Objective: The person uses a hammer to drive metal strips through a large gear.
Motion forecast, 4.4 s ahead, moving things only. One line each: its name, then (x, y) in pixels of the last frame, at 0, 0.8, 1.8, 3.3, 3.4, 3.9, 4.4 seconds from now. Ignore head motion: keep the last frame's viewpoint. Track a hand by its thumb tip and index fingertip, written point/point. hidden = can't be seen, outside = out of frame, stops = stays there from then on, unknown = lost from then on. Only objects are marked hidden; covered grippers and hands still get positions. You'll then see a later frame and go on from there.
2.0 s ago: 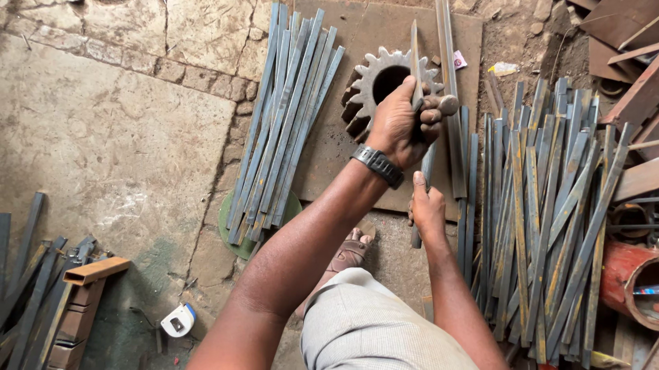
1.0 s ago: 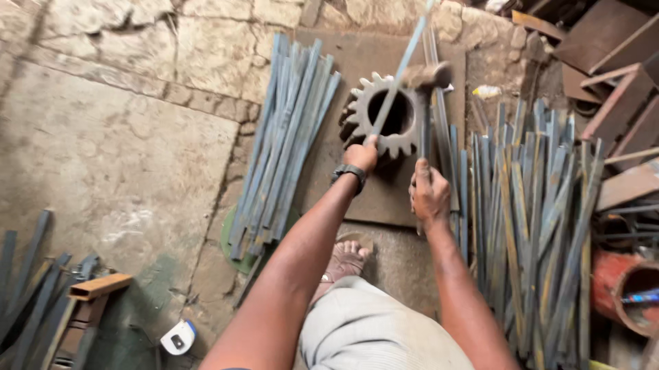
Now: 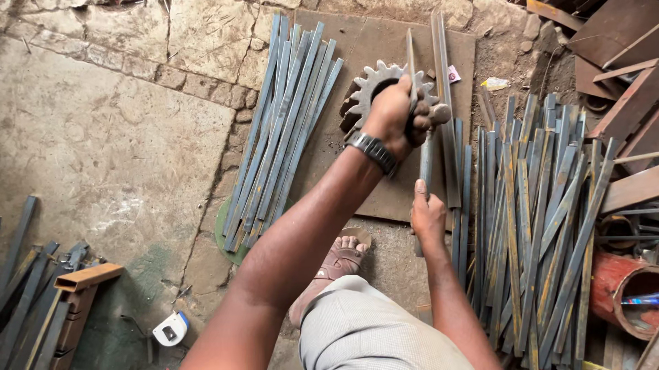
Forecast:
short sledge hammer: (426, 164) (425, 162) (433, 158) (428, 151) (435, 144) (416, 129) (425, 157)
flat steel strip: (411, 67) (399, 95) (405, 83) (393, 98) (394, 101) (389, 100) (410, 74)
left hand: (404, 73)/(417, 94) (371, 174)/(370, 190) (374, 169)/(373, 180) (380, 139)/(381, 160) (374, 142)/(379, 164) (370, 141)/(375, 160) (407, 66)/(416, 85)
right hand: (420, 183)/(415, 207) (420, 187)/(412, 208) (424, 183)/(423, 207) (424, 180)/(416, 200) (427, 177)/(419, 195) (413, 162)/(407, 185) (417, 179)/(414, 201)

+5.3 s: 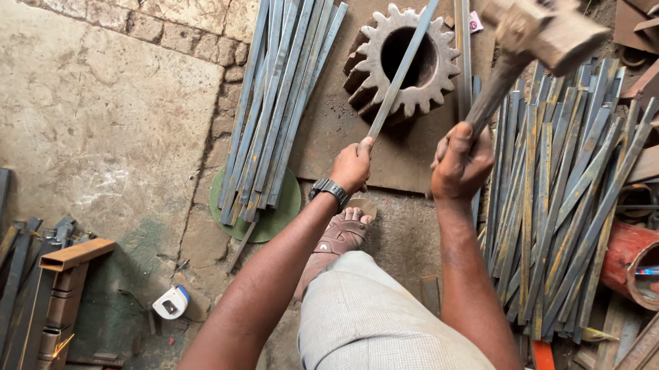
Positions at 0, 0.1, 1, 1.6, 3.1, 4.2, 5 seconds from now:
short sledge hammer: (494, 90) (474, 81) (447, 125) (473, 102) (439, 124) (427, 82) (443, 122)
flat steel strip: (401, 74) (401, 74) (432, 37) (396, 77) (414, 58) (395, 83) (424, 30)
left hand: (369, 137)/(367, 163) (368, 139)/(365, 165) (434, 20)/(440, 40) (353, 159)/(351, 190) (402, 79)/(416, 93) (356, 167)/(351, 187) (417, 16)/(432, 41)
right hand: (462, 128)/(446, 139) (454, 123)/(442, 132) (432, 137)/(428, 159) (451, 134)/(439, 150) (430, 146)/(423, 164) (415, 104)/(414, 133) (428, 142)/(424, 164)

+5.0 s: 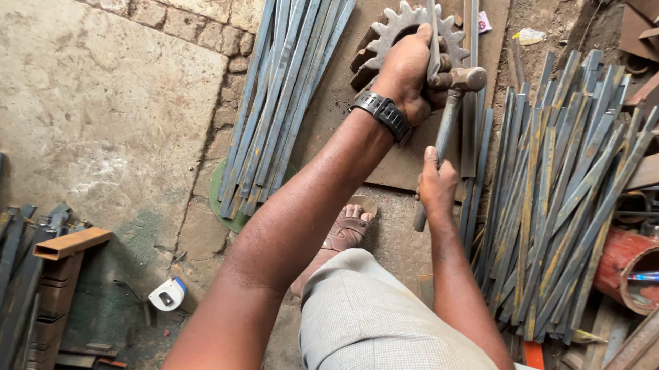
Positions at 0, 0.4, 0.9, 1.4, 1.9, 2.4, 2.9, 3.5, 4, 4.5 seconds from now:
short sledge hammer: (446, 127) (443, 131) (443, 131) (459, 129) (465, 72) (463, 122) (452, 129) (450, 130) (492, 109) (472, 91)
flat steel strip: (433, 36) (433, 34) (428, 30) (391, 76) (382, 106) (414, 64) (443, 35) (442, 50) (400, 88) (402, 84)
left hand: (427, 22)/(442, 48) (423, 19)/(440, 46) (413, 21)/(468, 33) (354, 149)/(347, 178) (334, 199)/(327, 230) (405, 87)/(416, 109) (429, 27)/(452, 46) (437, 52)/(447, 75) (347, 178)/(341, 189) (358, 170)/(361, 186)
right hand: (430, 147)/(425, 168) (427, 150)/(421, 169) (428, 152)/(421, 172) (446, 154)/(435, 169) (461, 94)/(445, 115) (453, 145)/(442, 168) (437, 146)/(429, 171) (434, 150)/(425, 172) (464, 146)/(447, 161) (456, 124)/(445, 144)

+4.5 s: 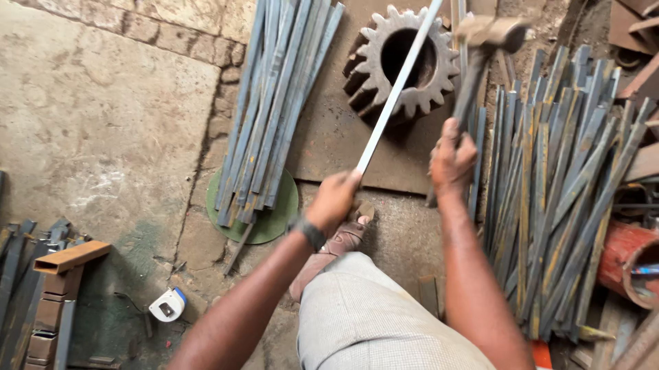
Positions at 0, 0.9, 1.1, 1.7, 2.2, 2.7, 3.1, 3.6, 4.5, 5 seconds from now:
short sledge hammer: (466, 92) (440, 144) (438, 146) (503, 104) (455, 126) (449, 130) (449, 130) (457, 124) (458, 133) (449, 133)
flat steel strip: (397, 87) (453, 39) (444, 53) (413, 65) (413, 65) (441, 27) (435, 25) (401, 59) (406, 61) (432, 22)
left hand: (358, 172)/(361, 187) (446, 43)/(462, 60) (434, 61)/(446, 85) (384, 129)/(373, 160) (403, 97)/(407, 115) (432, 14)/(451, 36) (417, 13)/(462, 30) (389, 105)/(396, 121) (395, 90)/(407, 108) (411, 17)/(452, 28)
right hand: (451, 124)/(441, 145) (427, 154)/(420, 177) (426, 156)/(419, 178) (479, 150)/(461, 161) (438, 144)/(437, 169) (434, 148)/(430, 175) (432, 151)/(428, 173) (448, 157)/(437, 173) (443, 154)/(439, 178) (434, 153)/(429, 175)

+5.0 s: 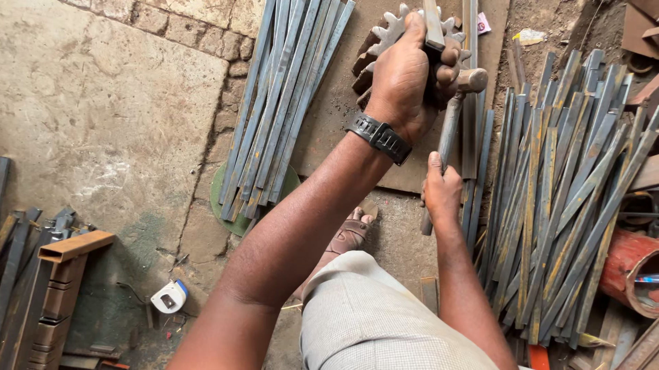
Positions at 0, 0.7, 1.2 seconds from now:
short sledge hammer: (449, 134) (443, 139) (461, 122)
flat steel strip: (431, 21) (438, 24) (407, 59)
left hand: (410, 16)/(452, 27) (426, 13)/(453, 36) (388, 108)/(393, 118)
right hand: (433, 154)/(428, 176) (429, 154)/(423, 178) (448, 158)/(434, 173)

